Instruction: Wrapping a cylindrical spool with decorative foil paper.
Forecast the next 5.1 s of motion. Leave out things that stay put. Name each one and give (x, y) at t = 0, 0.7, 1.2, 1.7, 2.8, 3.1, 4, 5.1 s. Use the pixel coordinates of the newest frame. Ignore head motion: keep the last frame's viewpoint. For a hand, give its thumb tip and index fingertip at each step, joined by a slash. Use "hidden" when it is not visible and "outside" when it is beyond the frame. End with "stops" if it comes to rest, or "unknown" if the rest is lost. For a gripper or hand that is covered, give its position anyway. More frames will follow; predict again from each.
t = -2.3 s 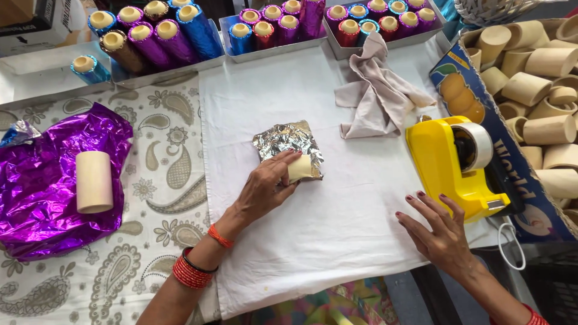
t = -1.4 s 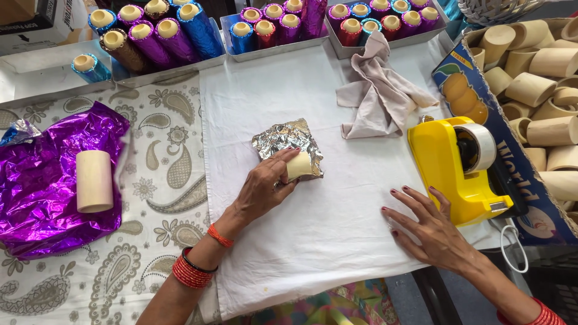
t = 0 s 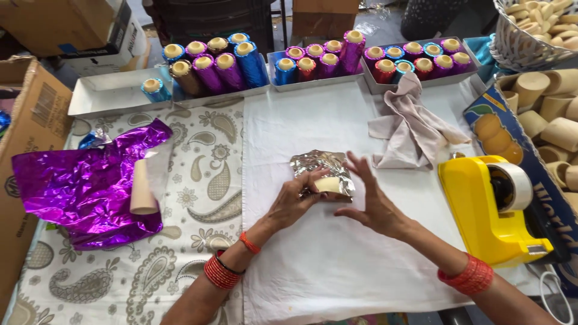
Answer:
left hand: (321, 195)/(318, 185) (317, 185)/(309, 181) (332, 208)/(334, 191) (334, 209)/(337, 186) (326, 179)/(320, 177) (330, 185)/(321, 169) (323, 192)/(321, 172) (323, 194)/(321, 174)
right hand: (339, 213)/(370, 156) (331, 194)/(350, 146) (334, 191)/(356, 132) (339, 171)/(375, 114) (334, 179)/(374, 138) (334, 178)/(367, 133) (331, 154)/(365, 108) (335, 167)/(356, 117)

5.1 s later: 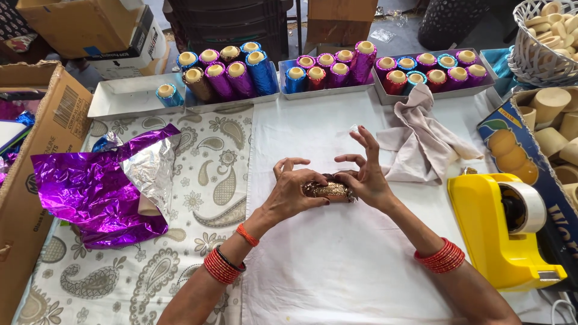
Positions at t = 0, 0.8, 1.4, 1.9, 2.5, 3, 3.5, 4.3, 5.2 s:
left hand: (326, 205)/(325, 185) (324, 215)/(326, 194) (325, 215)/(328, 200) (326, 210)/(325, 190) (325, 211)/(325, 188) (326, 211)/(323, 189) (324, 212)/(326, 190) (324, 212)/(325, 191) (327, 214)/(328, 187)
right hand: (339, 178)/(361, 128) (339, 196)/(361, 164) (341, 202)/(366, 178) (365, 188)/(358, 164) (349, 192)/(348, 174) (336, 195)/(340, 177) (329, 194)/(333, 175) (334, 198)/(341, 181) (335, 204)/(326, 183)

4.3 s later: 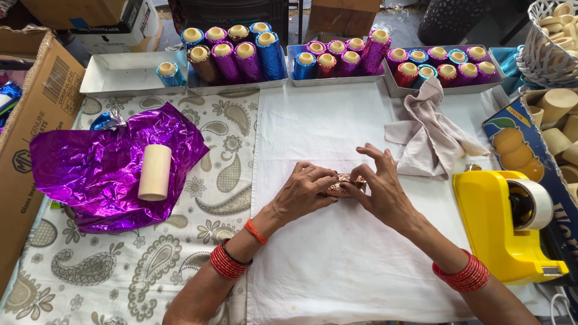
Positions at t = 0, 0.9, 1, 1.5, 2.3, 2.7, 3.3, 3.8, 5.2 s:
small wooden spool: (340, 186) (340, 189) (340, 189) (344, 188) (344, 183) (353, 201) (352, 174) (356, 171) (347, 167)
silver and bronze foil sheet: (341, 185) (340, 188) (341, 188) (345, 187) (348, 182) (357, 201) (352, 174) (356, 171) (347, 167)
left hand: (334, 202)/(337, 182) (337, 204)/(341, 177) (337, 204)/(340, 178) (338, 203)/(339, 181) (345, 209)/(336, 176) (357, 217)/(339, 186) (357, 198)/(350, 180) (366, 199)/(358, 155) (360, 186)/(345, 163)
right hand: (345, 189)/(354, 172) (345, 195)/(337, 174) (345, 196)/(337, 173) (344, 200)/(351, 151) (396, 172)/(433, 134) (400, 172)/(425, 142) (398, 171)/(412, 145) (395, 175)/(417, 131) (366, 170)/(368, 141)

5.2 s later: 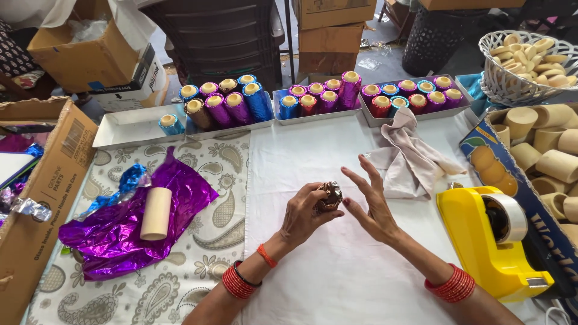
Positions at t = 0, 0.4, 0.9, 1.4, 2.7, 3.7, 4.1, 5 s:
small wooden spool: (329, 197) (331, 204) (329, 207) (320, 201) (333, 196) (335, 210) (335, 211) (323, 207)
silver and bronze foil sheet: (329, 197) (331, 204) (329, 207) (320, 201) (333, 196) (335, 210) (335, 211) (323, 207)
left hand: (342, 214)/(326, 194) (345, 222)/(330, 199) (342, 221)/(331, 195) (328, 201)/(320, 184) (318, 201)/(319, 190) (331, 212)/(342, 193) (332, 213)/(340, 199) (325, 203)/(325, 194)
right hand: (345, 199)/(344, 172) (338, 195)/(337, 162) (333, 200)/(338, 157) (342, 190)/(351, 150) (343, 201)/(369, 159) (341, 207)/(354, 161) (341, 202)/(355, 161) (329, 212)/(352, 173)

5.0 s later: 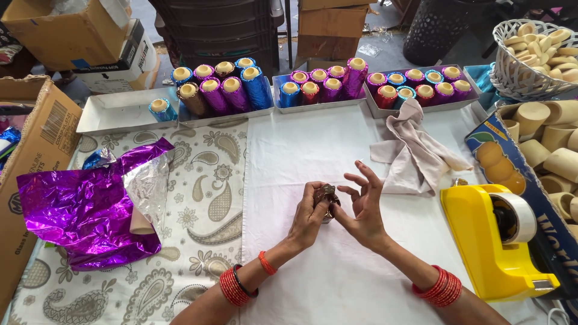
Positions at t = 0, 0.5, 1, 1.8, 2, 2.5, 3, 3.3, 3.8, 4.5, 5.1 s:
small wooden spool: (325, 202) (327, 206) (328, 206) (333, 214) (333, 214) (327, 212) (334, 214) (333, 211) (332, 209) (331, 210) (326, 212)
silver and bronze foil sheet: (325, 202) (327, 206) (328, 206) (333, 214) (333, 214) (327, 212) (334, 214) (333, 211) (333, 208) (332, 209) (326, 212)
left hand: (326, 198)/(327, 188) (324, 195)/(330, 190) (328, 206)/(326, 183) (331, 213)/(335, 192) (331, 210)/(333, 195) (332, 208)/(327, 198) (342, 214)/(333, 201) (345, 230)/(334, 207) (335, 226)/(330, 209) (335, 227)/(330, 211) (335, 227)/(334, 213)
right hand: (331, 208)/(358, 168) (333, 210)/(345, 196) (341, 213)/(351, 202) (337, 212)/(352, 174) (334, 211)/(352, 173) (332, 209)/(354, 177) (342, 211)/(364, 173) (343, 213)/(361, 180) (371, 199)/(371, 166) (359, 209)/(357, 179) (337, 221)/(330, 193)

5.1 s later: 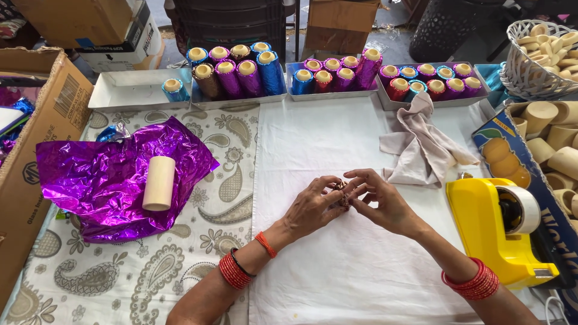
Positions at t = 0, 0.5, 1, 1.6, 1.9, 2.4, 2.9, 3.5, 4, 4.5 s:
left hand: (346, 210)/(346, 196) (345, 196)/(341, 193) (349, 191)/(342, 193) (339, 182)/(341, 187) (337, 181)/(342, 189) (346, 202)/(340, 192) stops
right hand: (350, 203)/(345, 176) (347, 207)/(345, 172) (350, 205)/(360, 154) (356, 208)/(369, 160) (349, 199)/(351, 158) (352, 202)/(357, 172) (347, 210)/(331, 209) (353, 205)/(332, 191) (353, 189)/(361, 159) (347, 196)/(353, 165)

